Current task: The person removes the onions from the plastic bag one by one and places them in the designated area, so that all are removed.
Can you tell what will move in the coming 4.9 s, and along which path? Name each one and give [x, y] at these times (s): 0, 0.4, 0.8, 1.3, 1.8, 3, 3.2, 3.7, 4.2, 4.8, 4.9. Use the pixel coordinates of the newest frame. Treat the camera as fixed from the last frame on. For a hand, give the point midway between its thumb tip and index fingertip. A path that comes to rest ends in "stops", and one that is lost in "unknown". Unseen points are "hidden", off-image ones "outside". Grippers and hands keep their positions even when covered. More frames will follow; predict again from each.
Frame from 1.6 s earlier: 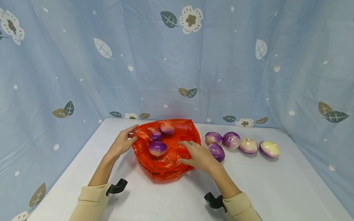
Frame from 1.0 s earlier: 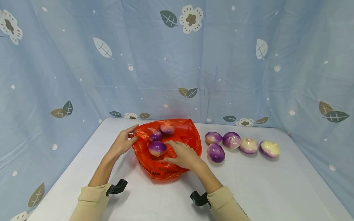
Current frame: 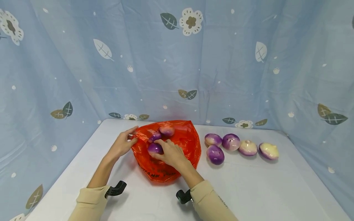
purple and white onion: [156, 150] [157, 150] [158, 150] [160, 154] [167, 154] [188, 150] [193, 148] [214, 145] [230, 148] [234, 156] [234, 156]
right hand: [151, 149] [152, 150] [154, 150] [155, 154] [162, 154] [185, 152] [191, 150] [214, 146] [230, 149] [234, 155] [235, 155]

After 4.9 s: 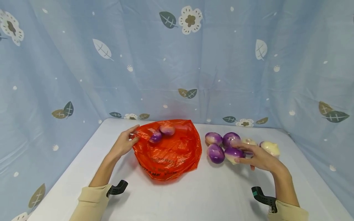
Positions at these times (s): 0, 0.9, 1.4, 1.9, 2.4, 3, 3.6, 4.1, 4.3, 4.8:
right hand: [235, 154] [235, 156] [242, 159] [240, 158] [243, 150] [224, 145] [206, 145] [189, 140] [185, 139] [177, 138]

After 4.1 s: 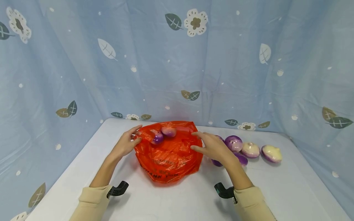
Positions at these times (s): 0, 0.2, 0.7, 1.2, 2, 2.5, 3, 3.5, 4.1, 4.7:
purple and white onion: [169, 131] [169, 131] [169, 131] [169, 131] [169, 131] [170, 132] [169, 135] [170, 138] [172, 142] [177, 144]
right hand: [191, 142] [187, 141] [179, 139] [172, 138] [170, 134] [171, 134] [168, 136] [168, 139] [169, 143] [175, 145]

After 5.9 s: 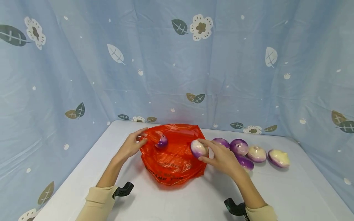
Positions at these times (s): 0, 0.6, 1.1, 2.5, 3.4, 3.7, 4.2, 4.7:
purple and white onion: [200, 149] [211, 152] [222, 152] [259, 154] [265, 165] [266, 170] stops
right hand: [198, 151] [210, 154] [221, 154] [259, 156] [266, 166] [266, 169] stops

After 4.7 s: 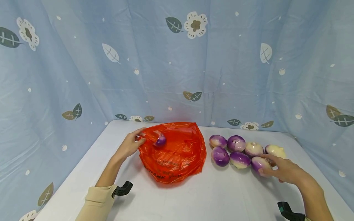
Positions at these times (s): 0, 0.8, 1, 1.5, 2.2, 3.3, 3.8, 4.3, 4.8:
right hand: [261, 166] [262, 166] [262, 166] [264, 165] [252, 153] [213, 151] [192, 153] [179, 156] [170, 151]

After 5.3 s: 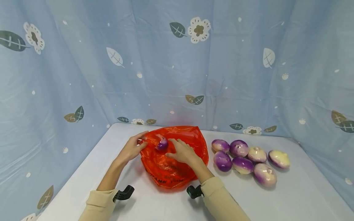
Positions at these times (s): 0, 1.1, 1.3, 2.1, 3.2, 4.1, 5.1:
purple and white onion: [162, 144] [161, 141] [162, 141] [163, 142] [167, 148] [181, 154] [224, 149]
right hand: [166, 148] [159, 142] [159, 142] [159, 142] [164, 150] [179, 155] [224, 150]

